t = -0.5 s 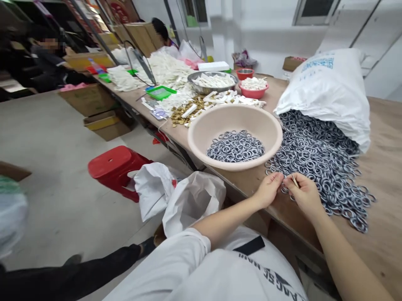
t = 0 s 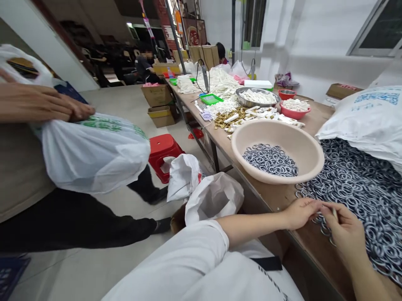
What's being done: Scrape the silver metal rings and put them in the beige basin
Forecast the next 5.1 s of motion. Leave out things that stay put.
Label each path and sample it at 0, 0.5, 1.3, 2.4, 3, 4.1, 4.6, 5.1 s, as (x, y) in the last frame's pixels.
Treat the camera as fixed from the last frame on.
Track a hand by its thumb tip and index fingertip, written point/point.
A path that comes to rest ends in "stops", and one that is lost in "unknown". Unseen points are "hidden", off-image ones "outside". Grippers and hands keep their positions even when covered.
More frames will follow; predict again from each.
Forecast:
scraper blade with white handle: (335, 215) (341, 216) (352, 219) hidden (327, 215) (342, 231) (338, 233) (329, 228)
silver metal ring: hidden hidden (326, 207) (322, 214) (298, 201) hidden hidden hidden
silver metal ring: hidden hidden hidden hidden (317, 215) (329, 219) (320, 218) (322, 220)
left hand: (323, 202)/(327, 212) (323, 202)/(323, 212) (331, 197)/(323, 212) (328, 204)/(318, 218) (307, 193)/(306, 197) (336, 215)/(327, 225) (331, 210)/(319, 220) (334, 216)/(321, 223)

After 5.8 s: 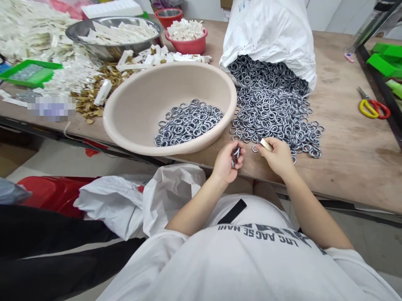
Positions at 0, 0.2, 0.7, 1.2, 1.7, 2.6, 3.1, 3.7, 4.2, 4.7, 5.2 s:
scraper blade with white handle: (266, 145) (267, 152) (266, 151) (257, 158) (257, 158) (268, 151) (267, 155) (261, 157) (262, 153) (263, 150) (277, 149)
silver metal ring: (255, 149) (254, 150) (253, 153) (252, 152) (253, 152) (247, 161) hidden hidden hidden hidden hidden
silver metal ring: hidden hidden hidden hidden hidden (255, 147) (260, 153) (257, 154) (261, 168) (236, 154) hidden
left hand: (240, 141)/(242, 146) (253, 144)/(255, 149) (255, 146)/(254, 157) (252, 144)/(251, 157) (254, 147)/(251, 159) (252, 144)/(253, 150) (259, 149)/(259, 156) (257, 148)/(255, 158) (261, 154)/(256, 167) (240, 145)/(243, 148) (252, 141)/(254, 145)
right hand: (257, 147)/(258, 147) (257, 151)/(257, 151) (257, 153)/(255, 147) (254, 162)/(258, 166) (255, 161)/(263, 168) (260, 149)/(258, 148) (255, 160)/(256, 148) (259, 162)/(262, 166) (269, 149)/(268, 156) (261, 153)/(265, 150) (267, 145)/(266, 147)

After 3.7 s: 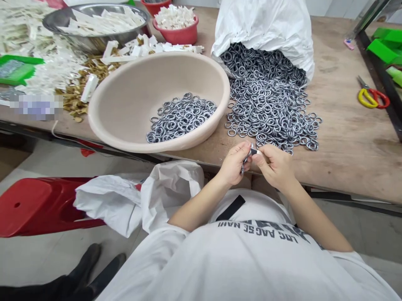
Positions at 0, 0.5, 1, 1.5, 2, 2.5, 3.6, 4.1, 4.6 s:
scraper blade with white handle: (256, 151) (258, 147) (259, 145) (272, 142) (266, 148) (269, 145) (260, 146) (270, 140) (267, 152)
silver metal ring: (251, 149) (256, 162) (231, 149) hidden hidden hidden hidden hidden hidden
silver metal ring: hidden hidden hidden (265, 147) (258, 147) (258, 152) (208, 122) hidden hidden
left hand: (251, 142)/(250, 153) (255, 148)/(251, 161) (234, 140)/(237, 143) (246, 135)/(249, 139) (258, 142)/(260, 148) (259, 144)/(260, 152) (202, 109)/(209, 123) (233, 127)/(235, 120) (258, 145)/(256, 157)
right hand: (254, 157)/(257, 160) (264, 143)/(264, 150) (257, 147)/(261, 145) (262, 138)/(262, 141) (257, 152)/(255, 141) (261, 149)/(258, 145) (254, 149)/(257, 144) (257, 139)/(256, 140) (256, 151)/(255, 142)

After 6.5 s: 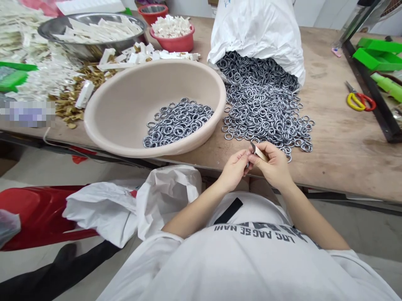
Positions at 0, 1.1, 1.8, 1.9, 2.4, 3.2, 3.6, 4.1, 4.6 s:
scraper blade with white handle: (259, 151) (251, 140) (258, 151) (262, 145) (253, 157) (233, 140) (258, 145) (268, 152) (259, 160)
silver metal ring: (251, 153) (231, 147) hidden hidden hidden hidden hidden hidden hidden
silver metal ring: hidden hidden (252, 148) (253, 153) (250, 149) (164, 100) hidden hidden hidden
silver metal ring: hidden hidden hidden hidden hidden hidden (246, 142) (254, 156) (256, 156)
left hand: (252, 150)/(253, 160) (232, 145)/(235, 142) (251, 147)/(249, 155) (252, 147)/(250, 157) (250, 145)/(249, 155) (168, 98)/(173, 86) (225, 134)/(228, 125) (255, 151)/(254, 164) (257, 153)/(254, 166)
right hand: (250, 155)/(250, 151) (251, 144)/(254, 141) (250, 151)/(249, 145) (255, 146)/(252, 145) (250, 162)/(256, 165) (231, 144)/(229, 135) (248, 143)/(247, 147) (259, 153)/(254, 150) (259, 161)/(262, 168)

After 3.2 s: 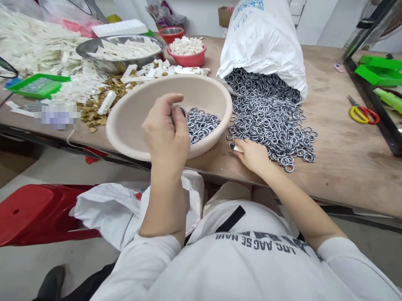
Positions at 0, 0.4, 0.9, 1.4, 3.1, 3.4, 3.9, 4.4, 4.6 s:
scraper blade with white handle: (237, 148) (261, 153) (270, 161) (262, 168) (257, 151) (263, 155) (267, 160) (260, 163) (254, 166)
silver metal ring: hidden (249, 151) (257, 165) (259, 165) hidden hidden hidden hidden hidden
silver metal ring: hidden hidden hidden hidden (246, 152) (254, 157) (255, 161) (250, 160) (251, 160)
left hand: (182, 111)/(187, 101) (230, 143)/(233, 135) (258, 160)/(257, 172) (259, 162)/(256, 174) (240, 154)/(243, 148) (253, 158)/(256, 149) (252, 157)/(254, 157) (251, 154)/(250, 166) (251, 153)/(250, 165)
right hand: (235, 152)/(234, 143) (251, 152)/(250, 156) (262, 161)/(257, 159) (261, 169)/(264, 177) (248, 150)/(247, 153) (254, 152)/(253, 158) (256, 160)/(257, 161) (256, 166)/(259, 168) (251, 172)/(259, 178)

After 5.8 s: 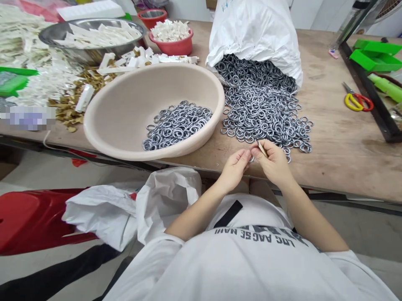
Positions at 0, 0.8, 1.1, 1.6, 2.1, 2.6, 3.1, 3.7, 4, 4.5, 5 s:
scraper blade with white handle: (262, 150) (251, 159) (253, 152) (256, 142) (260, 156) (250, 161) (244, 148) (258, 162) stops
silver metal ring: (252, 158) (248, 154) (239, 154) (227, 153) hidden hidden hidden hidden hidden hidden hidden
silver metal ring: hidden hidden hidden hidden (248, 155) (247, 155) (228, 149) hidden hidden hidden hidden
silver metal ring: hidden hidden hidden hidden (246, 146) (246, 146) (247, 151) (248, 157) (250, 158) (250, 159) (245, 161)
left hand: (252, 152)/(251, 163) (249, 149)/(247, 159) (242, 150)/(239, 162) (230, 147)/(234, 143) (249, 151)/(248, 160) (248, 150)/(247, 160) (230, 146)/(233, 144) (249, 152)/(251, 158) (250, 155)/(250, 164) (248, 153)/(246, 164) (243, 151)/(244, 167)
right hand: (251, 151)/(251, 151) (249, 163)/(257, 170) (247, 146)/(254, 158) (252, 144)/(253, 145) (249, 157)/(250, 149) (249, 166)/(255, 172) (245, 151)/(246, 145) (249, 162)/(250, 157) (247, 165)/(246, 153) (247, 165)/(247, 153) (250, 165)/(255, 170)

